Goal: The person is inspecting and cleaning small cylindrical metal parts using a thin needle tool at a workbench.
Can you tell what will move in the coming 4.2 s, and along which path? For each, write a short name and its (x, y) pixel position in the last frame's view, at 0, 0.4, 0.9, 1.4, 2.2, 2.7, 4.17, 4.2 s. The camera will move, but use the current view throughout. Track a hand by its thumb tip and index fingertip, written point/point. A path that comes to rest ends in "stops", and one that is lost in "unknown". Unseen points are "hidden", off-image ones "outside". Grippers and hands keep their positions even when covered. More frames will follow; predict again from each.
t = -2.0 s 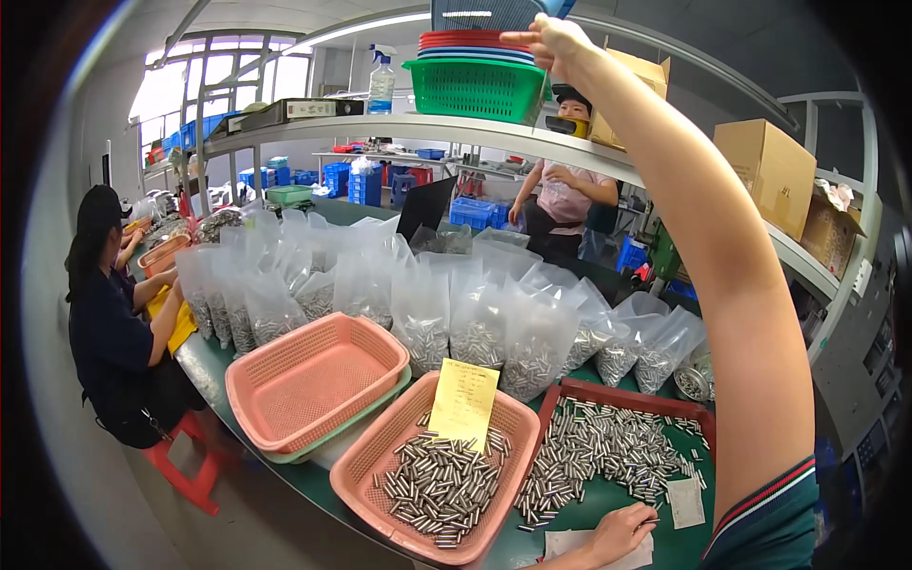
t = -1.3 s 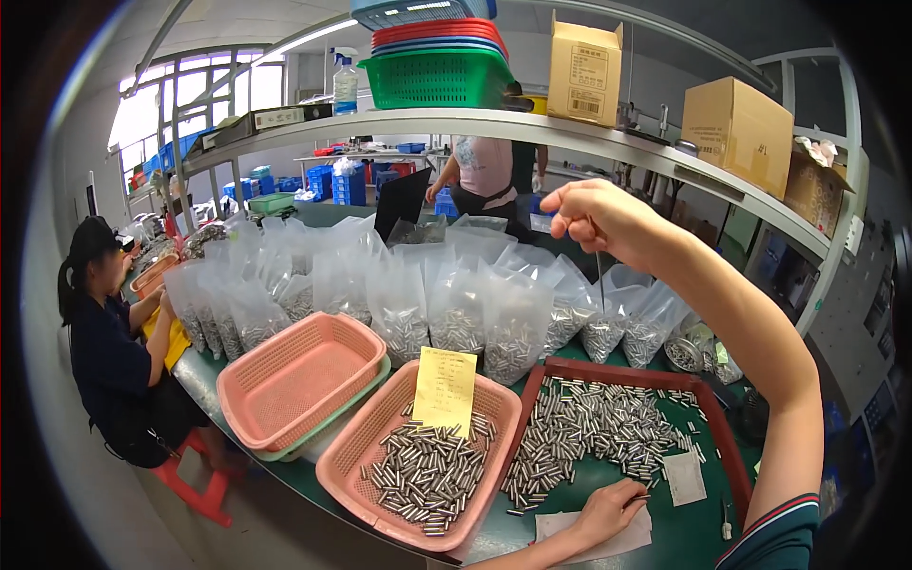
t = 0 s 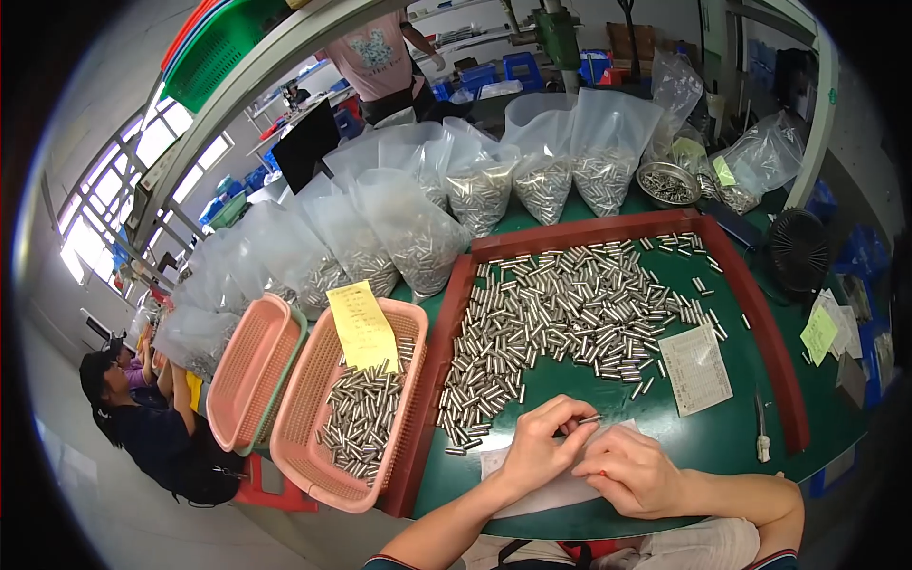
red-handled needle file: hidden (666, 444) (669, 429) (650, 444) (629, 458) (640, 454) (668, 395) (669, 395)
small metal cylinder: (589, 419) (584, 415) (589, 416) (578, 413) (583, 414) (580, 400) (589, 418) (591, 418)
left hand: (588, 426)/(586, 414) (583, 424)/(582, 413) (586, 426)/(583, 414) (577, 421)/(577, 409) (583, 423)/(579, 415) (573, 405)/(580, 397) (581, 418)/(591, 424) (582, 420)/(592, 426)
right hand: (584, 474)/(583, 468) (645, 450)/(651, 447) (665, 436)/(655, 424) (631, 462)/(639, 443) (609, 477)/(625, 457) (624, 488)/(635, 458) (688, 378)/(666, 392) (688, 378)/(666, 392)

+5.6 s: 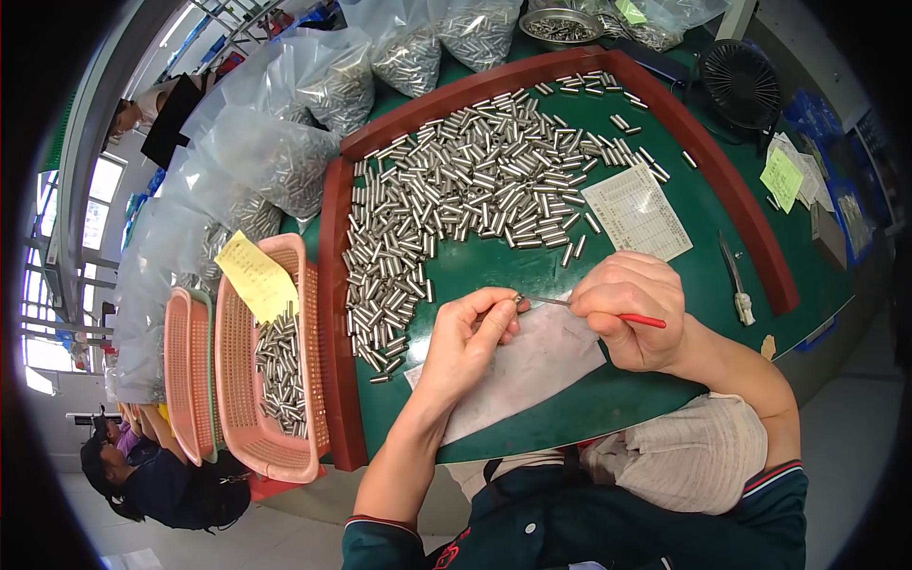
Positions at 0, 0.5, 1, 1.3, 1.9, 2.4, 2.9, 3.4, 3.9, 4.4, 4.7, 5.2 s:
red-handled needle file: (596, 311) (580, 360) (593, 327) (595, 313) (624, 288) (610, 286) (609, 272) (606, 279) (589, 342) (618, 321) (577, 319) (576, 316)
small metal cylinder: (517, 298) (523, 300) (512, 290) (514, 292) (518, 296) (521, 298) (520, 299) (520, 298) (522, 298) (495, 289) (499, 293) (496, 283)
left hand: (509, 304)/(522, 307) (508, 304)/(511, 299) (503, 295)/(517, 298) (506, 297)/(521, 300) (507, 299)/(525, 308) (510, 302)/(525, 312) (510, 302)/(525, 312) (510, 303)/(524, 306) (513, 305)/(520, 303) (494, 298)/(491, 282) (501, 301)/(493, 282) (487, 289)/(496, 284)
right hand: (564, 328)/(582, 312) (567, 395)/(585, 357) (568, 362)/(580, 326) (569, 338)/(582, 314) (617, 294)/(616, 283) (598, 281)/(597, 283) (624, 258)/(601, 270) (598, 272)/(597, 281) (561, 372)/(579, 342) (588, 331)/(601, 327) (553, 328)/(572, 324) (550, 324)/(569, 323)

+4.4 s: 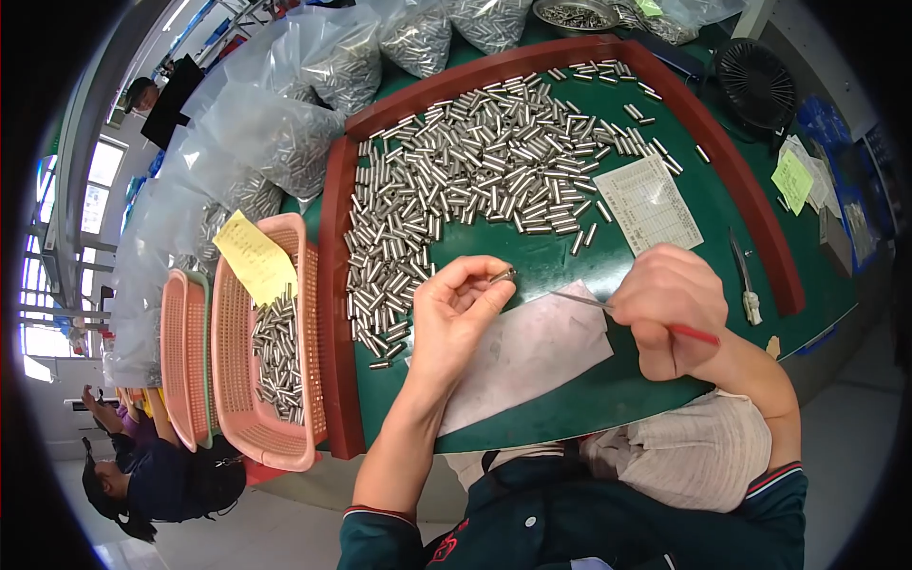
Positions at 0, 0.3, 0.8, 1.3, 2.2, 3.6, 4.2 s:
red-handled needle file: (634, 315) (590, 310) (588, 307) (589, 309) (601, 294) (613, 273) (598, 294)
small metal cylinder: (503, 276) (507, 280) (504, 270) (505, 272) (473, 406) (507, 448) (502, 343)
left hand: (503, 285)/(500, 269) (509, 289)/(502, 269) (495, 276)/(505, 270) (493, 276)/(512, 272) (478, 416)/(460, 413) (493, 445)/(505, 445) (476, 337)/(489, 325)
right hand: (602, 323)/(616, 320) (564, 318)/(583, 316) (561, 314)/(580, 314) (561, 316)/(582, 314) (575, 299)/(599, 307) (620, 259)/(613, 265) (585, 286)/(595, 302)

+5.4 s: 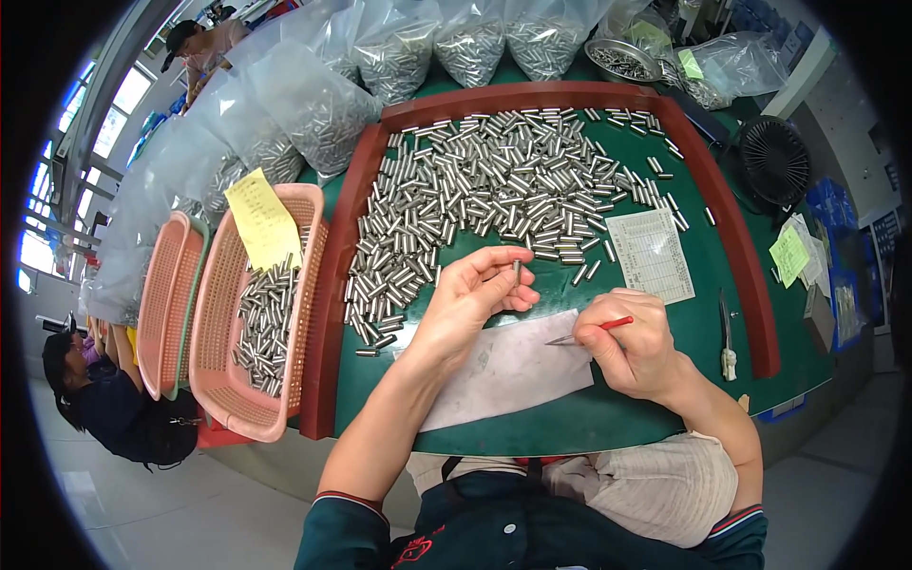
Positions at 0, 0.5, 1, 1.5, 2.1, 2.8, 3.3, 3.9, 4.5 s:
red-handled needle file: (590, 331) (587, 333) (587, 334) (589, 332) (628, 309) (596, 322) (583, 331) (592, 329) (574, 340)
small metal cylinder: (516, 269) (256, 240) hidden hidden hidden hidden hidden hidden hidden
small metal cylinder: hidden hidden hidden (444, 273) (512, 267) (527, 278) (515, 267) (525, 277) (466, 237)
left hand: (512, 269)/(525, 259) (277, 228)/(250, 216) (423, 245)/(422, 241) (448, 280)/(433, 273) (496, 272)/(501, 262) (513, 284)/(519, 273) (511, 276)/(509, 268) (519, 285)/(520, 280) (470, 249)/(467, 246)
right hand: (567, 332)/(581, 338) (566, 334)/(582, 341) (568, 334)/(581, 342) (568, 333)/(582, 339) (618, 324)/(618, 309) (568, 337)/(581, 320) (568, 354)/(576, 328) (571, 349)/(584, 325) (564, 372)/(570, 347)

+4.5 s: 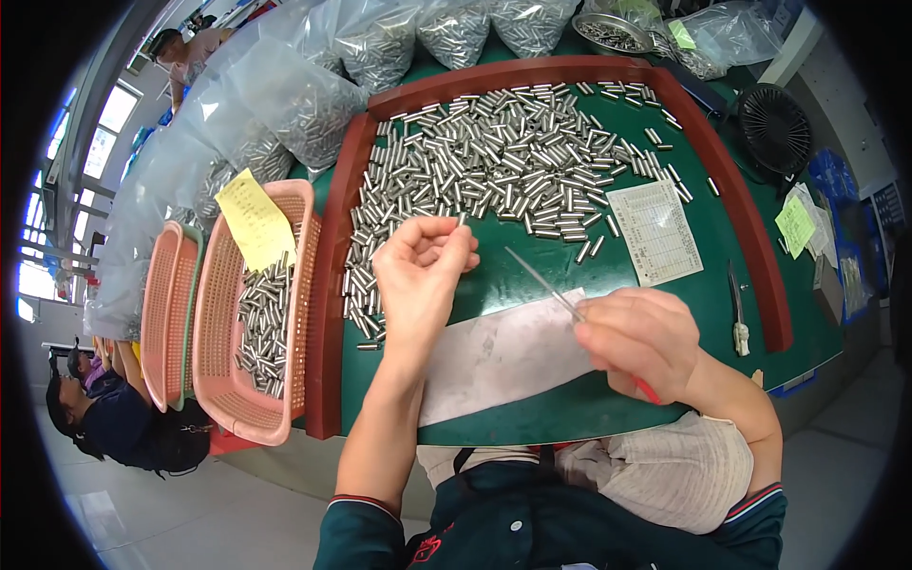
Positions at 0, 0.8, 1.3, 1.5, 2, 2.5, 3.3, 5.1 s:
red-handled needle file: (581, 321) (599, 300) (611, 309) (598, 305) (641, 294) (613, 304) (620, 309) (628, 283)
small metal cylinder: (462, 221) (519, 250) (527, 266) (519, 260) (517, 254) (528, 262) (523, 248) (531, 257)
left hand: (467, 233)/(463, 230) (507, 254)/(526, 259) (518, 271)/(532, 275) (511, 261)/(523, 270) (506, 253)/(526, 259) (517, 263)/(537, 268) (519, 260)/(519, 247) (520, 263)/(530, 254)
right hand: (573, 355)/(578, 329) (580, 319)/(589, 301) (584, 324)/(601, 302) (577, 321)/(586, 298) (618, 323)/(636, 295) (593, 320)/(606, 305) (607, 329)/(618, 319) (621, 284)/(632, 274)

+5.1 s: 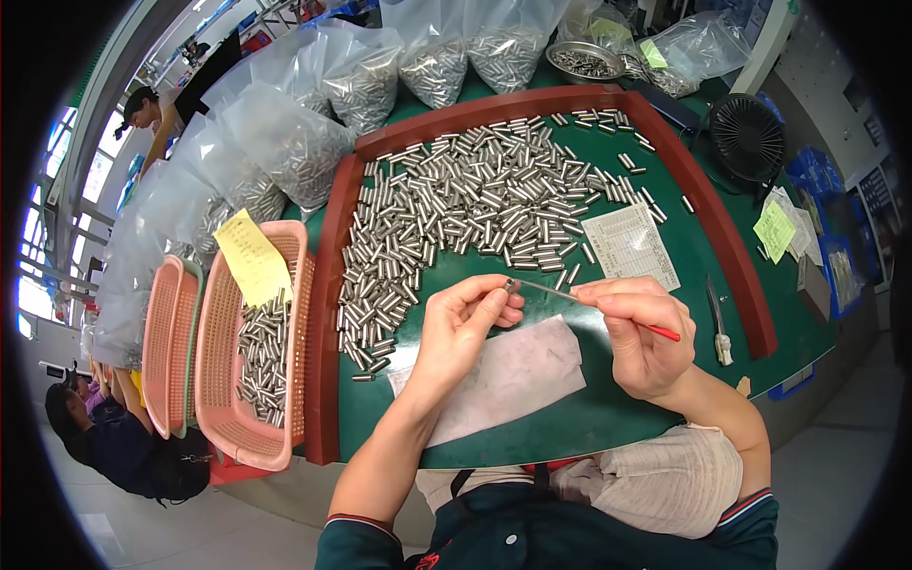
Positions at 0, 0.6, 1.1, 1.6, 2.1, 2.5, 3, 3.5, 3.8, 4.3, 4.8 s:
red-handled needle file: (596, 306) (596, 312) (584, 327) (570, 331) (593, 322) (590, 326) (579, 328) (592, 322) (587, 321) (585, 325) (559, 347)
right hand: (590, 308)/(598, 298) (583, 309)/(593, 302) (570, 331)/(575, 323) (555, 348)/(559, 331) (578, 344)/(589, 326) (575, 343)/(585, 323) (562, 347)/(576, 323) (584, 341)/(597, 322) (568, 337)/(586, 321) (570, 338)/(582, 322) (556, 358)/(553, 353)

